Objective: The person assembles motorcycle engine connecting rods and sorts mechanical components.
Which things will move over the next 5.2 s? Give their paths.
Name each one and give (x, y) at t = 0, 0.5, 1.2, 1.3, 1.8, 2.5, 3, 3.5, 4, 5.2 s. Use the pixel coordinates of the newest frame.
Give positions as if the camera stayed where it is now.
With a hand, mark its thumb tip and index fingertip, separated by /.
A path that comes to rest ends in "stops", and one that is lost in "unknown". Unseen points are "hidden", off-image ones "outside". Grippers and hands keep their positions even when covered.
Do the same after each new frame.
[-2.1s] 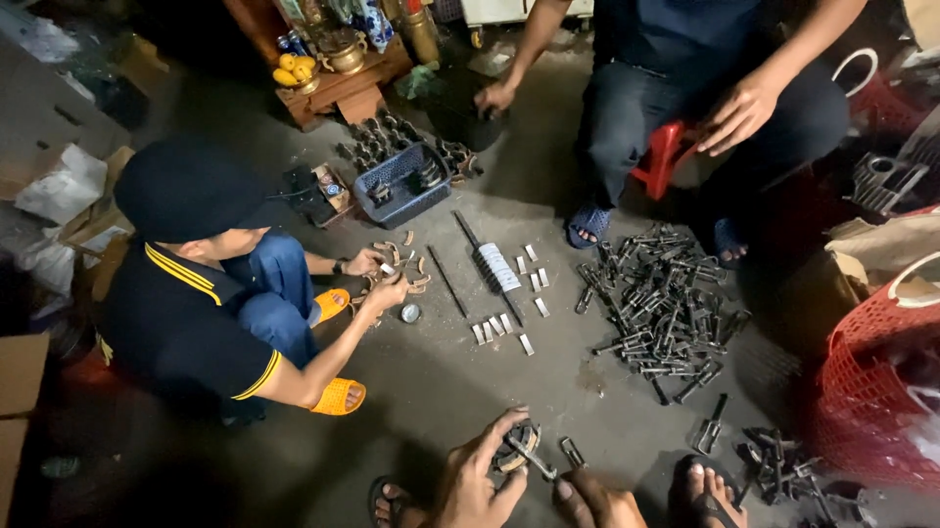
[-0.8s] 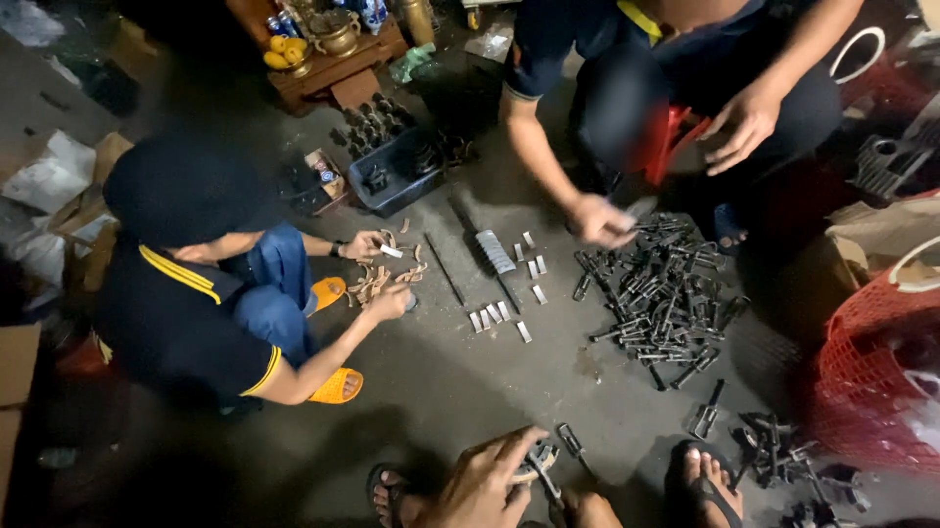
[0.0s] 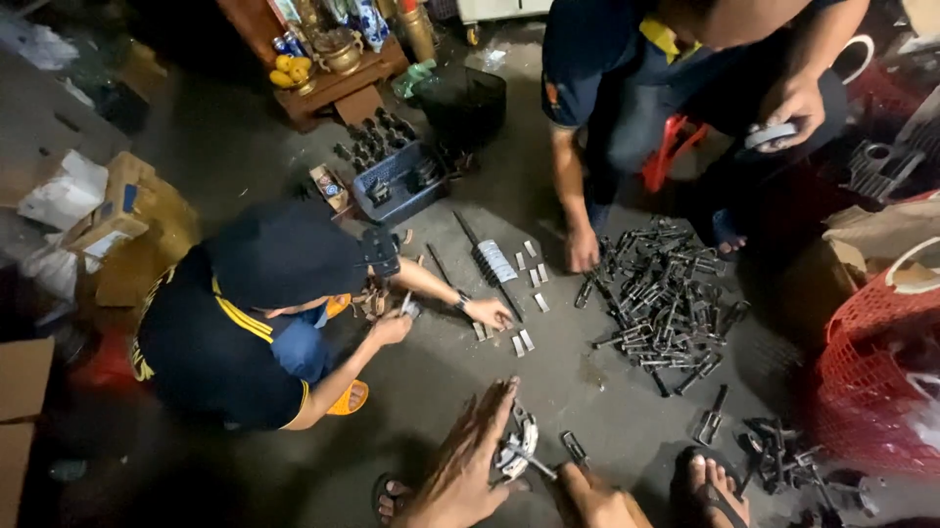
curved metal shoe assembly with screw clamp: (517, 446) (514, 443) (516, 456) (515, 460) (518, 452) (524, 455) (534, 464) (528, 466) (535, 468) (538, 465)
left hand: (520, 485)/(505, 385) (524, 478)/(503, 382) (509, 472)/(514, 395) (512, 477)/(514, 400) (519, 479)/(512, 427) (524, 483)/(513, 431) (534, 497)/(526, 442) (524, 489)/(514, 441) (535, 495)/(527, 443) (522, 496)/(529, 442)
right hand: (577, 498)/(570, 467) (561, 497)/(559, 465) (545, 500)/(553, 498) (543, 501)/(548, 499) (568, 506)/(558, 515) (561, 507)/(564, 500) (557, 474)/(555, 453) (564, 500)/(558, 496) (550, 473)/(552, 465) (554, 466)/(549, 456)

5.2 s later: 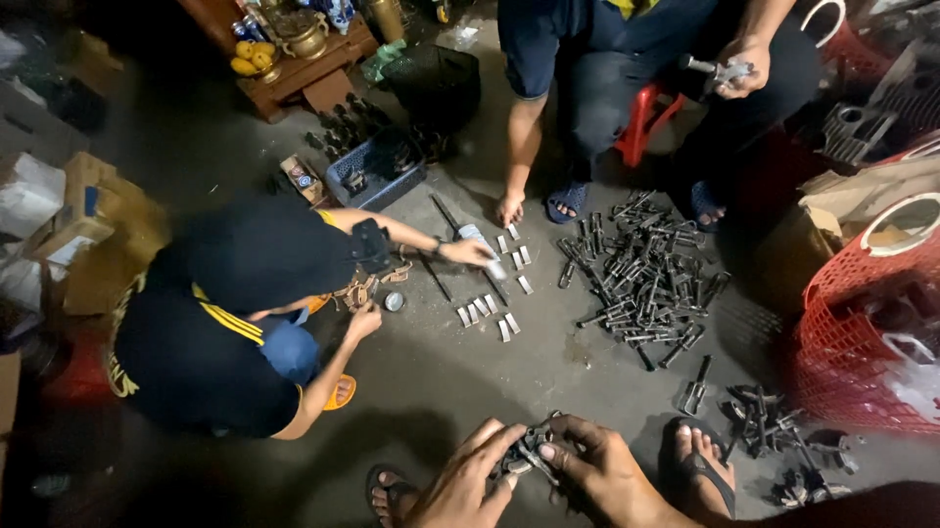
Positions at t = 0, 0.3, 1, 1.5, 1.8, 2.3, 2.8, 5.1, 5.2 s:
curved metal shoe assembly with screw clamp: (527, 452) (524, 447) (525, 451) (530, 451) (525, 459) (508, 459) (485, 445) (506, 451) (501, 446)
dark U-shaped screw clamp: (562, 430) (562, 430) (562, 430) (562, 430) (562, 430) (562, 430) hidden (579, 458) (586, 449)
left hand: (512, 483)/(517, 429) (518, 470)/(508, 417) (511, 471)/(504, 420) (512, 468)/(511, 421) (514, 480)/(512, 427) (510, 465)/(515, 411) (486, 458)/(480, 407) (516, 475)/(520, 445) (518, 466)/(518, 442)
right hand: (543, 452)/(538, 442) (543, 448)/(537, 431) (531, 498)/(551, 489) (532, 513)/(548, 506) outside/(571, 523) (535, 526)/(553, 511) (564, 422)/(569, 416) (567, 440)/(572, 440) (576, 427)/(579, 423)

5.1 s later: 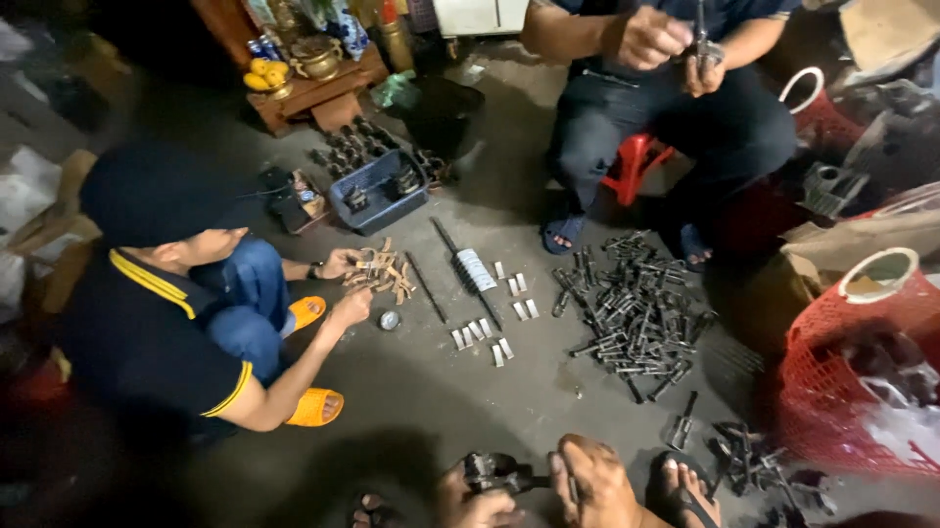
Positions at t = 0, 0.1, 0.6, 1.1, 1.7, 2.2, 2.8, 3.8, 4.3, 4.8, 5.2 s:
curved metal shoe assembly with screw clamp: (493, 472) (488, 466) (497, 457) (495, 454) (478, 420) (481, 437) (488, 472) hidden hidden hidden hidden
dark U-shaped screw clamp: (566, 481) (573, 473) (588, 463) (587, 459) (555, 460) (566, 468) (587, 478) hidden hidden hidden (644, 470)
left hand: (501, 497)/(506, 467) (504, 487)/(505, 464) (506, 472)/(509, 450) (504, 471)/(507, 449) (479, 439)/(467, 355) (507, 489)/(451, 358) outside/(467, 449) (322, 450)/(467, 392) (497, 484)/(481, 443) (570, 471)/(546, 453) (601, 366)/(590, 347)
right hand: (554, 463)/(559, 463) (564, 451)/(566, 447) (577, 439)/(568, 453) (573, 442)/(569, 443) (533, 462)/(530, 467) (542, 468)/(537, 481) (560, 483)/(556, 481) (740, 407)/(747, 410) (689, 502)/(698, 476) (748, 444)/(751, 435) (622, 455)/(635, 458)

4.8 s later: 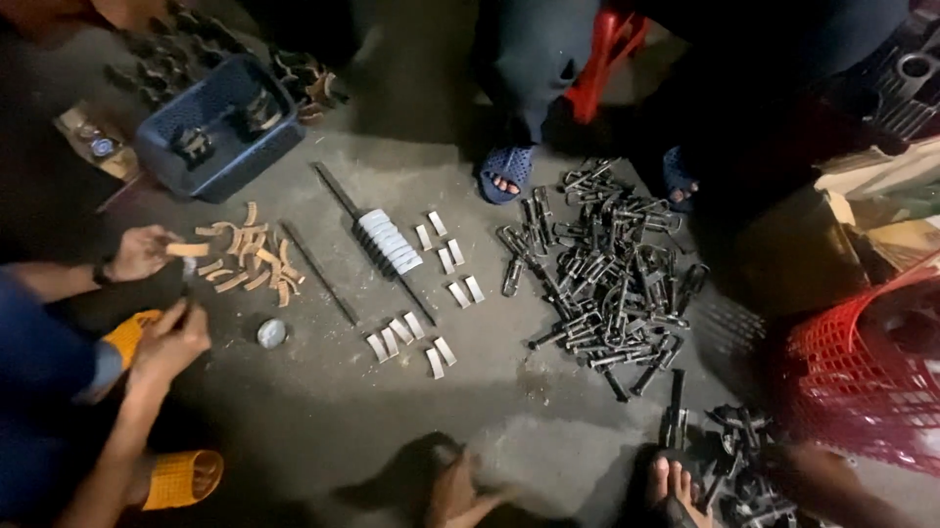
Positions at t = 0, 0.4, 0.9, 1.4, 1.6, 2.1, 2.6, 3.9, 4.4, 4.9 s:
dark U-shaped screw clamp: hidden (593, 453) (574, 458) stops
dark U-shaped screw clamp: hidden (503, 326) (508, 401) (480, 402) (482, 414) (467, 438) (468, 439) (452, 426) (444, 422) (445, 421)
curved gray metal shoe: (407, 263) (407, 263) (407, 263) (407, 263) (407, 263) (407, 263) (390, 260) (456, 429) stops
curved brown lining with gray coating: (445, 351) (445, 351) (445, 351) (445, 351) (445, 351) (445, 351) (445, 351) (445, 351) (445, 351) (456, 396)
left hand: (509, 481)/(480, 455) (541, 344)/(527, 321) (507, 399)/(502, 391) (455, 396)/(463, 387) (454, 395)/(460, 394) (448, 419)/(442, 420) (452, 426)/(445, 424) (429, 429)/(430, 417) stops
right hand: (733, 477)/(731, 450) (568, 444)/(583, 439) (555, 424)/(569, 370) (526, 386)/(506, 407) (512, 443)/(511, 420) (400, 303)/(400, 298) (401, 298)/(389, 282) (494, 426)/(493, 436) (440, 374)/(451, 352) (476, 407)/(470, 409)

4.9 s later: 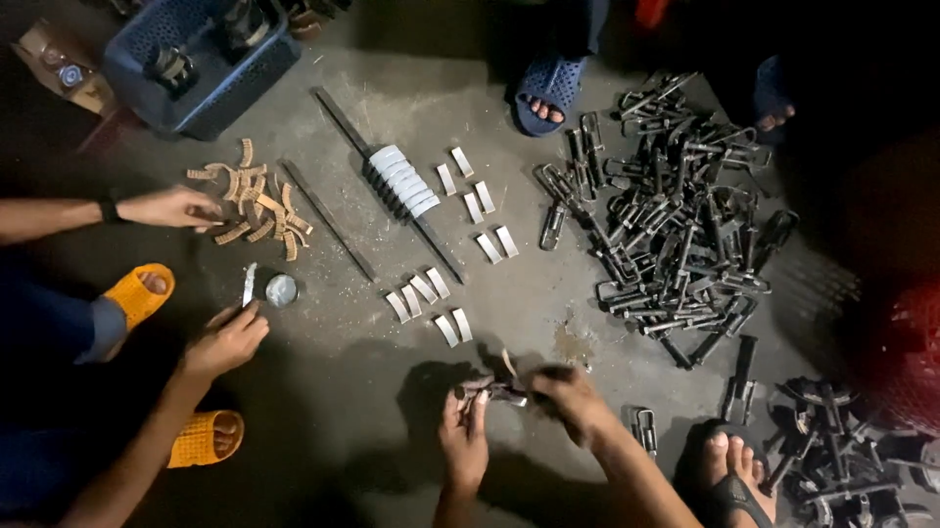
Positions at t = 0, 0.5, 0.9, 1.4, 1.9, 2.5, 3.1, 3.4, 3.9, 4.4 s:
dark U-shaped screw clamp: (498, 392) (499, 387) (507, 387) (511, 387) (508, 384) (521, 378) (516, 383) (514, 384) (503, 384) (519, 388)
curved gray metal shoe: (507, 397) (507, 393) (512, 391) (514, 387) (515, 386) (514, 378) (516, 386) (499, 379) (503, 386) (507, 395)
curved brown lining with gray coating: (510, 365) (516, 400) (515, 393) (514, 392) (515, 392) (514, 386) (522, 392) hidden hidden hidden
left hand: (480, 398)/(477, 384) (482, 393)/(479, 380) (486, 391)/(478, 378) (488, 390)/(490, 377) (487, 389)/(484, 373) (492, 375)/(491, 366) (495, 378)/(494, 367) (500, 384)/(498, 369) (498, 392)/(498, 366) (495, 371)/(478, 359)
right hand: (533, 378)/(525, 379) (534, 401)/(538, 415) (534, 389)/(529, 405) (710, 299)/(722, 282) (684, 237)/(680, 224) (562, 403)/(566, 395) (548, 428)/(558, 398) (529, 439)/(540, 383) (514, 406)/(515, 366) (534, 408)/(535, 382)

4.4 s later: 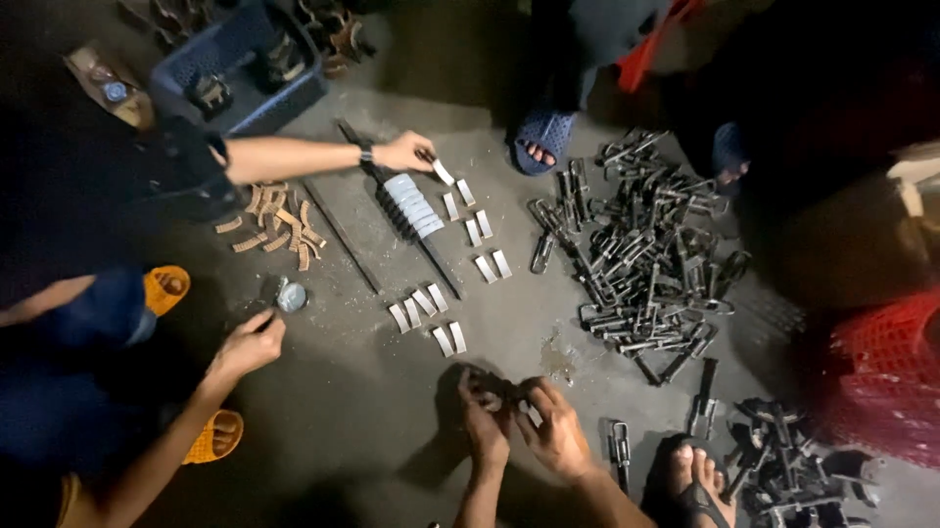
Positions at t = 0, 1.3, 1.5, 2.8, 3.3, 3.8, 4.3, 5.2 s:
dark U-shaped screw clamp: (507, 399) outside outside outside outside outside outside outside
curved gray metal shoe: (496, 402) outside outside outside outside outside outside outside
left hand: (485, 384)/(470, 373) outside outside outside outside outside outside outside/(471, 527)
right hand: (520, 415)/(522, 391) outside outside outside outside outside outside outside

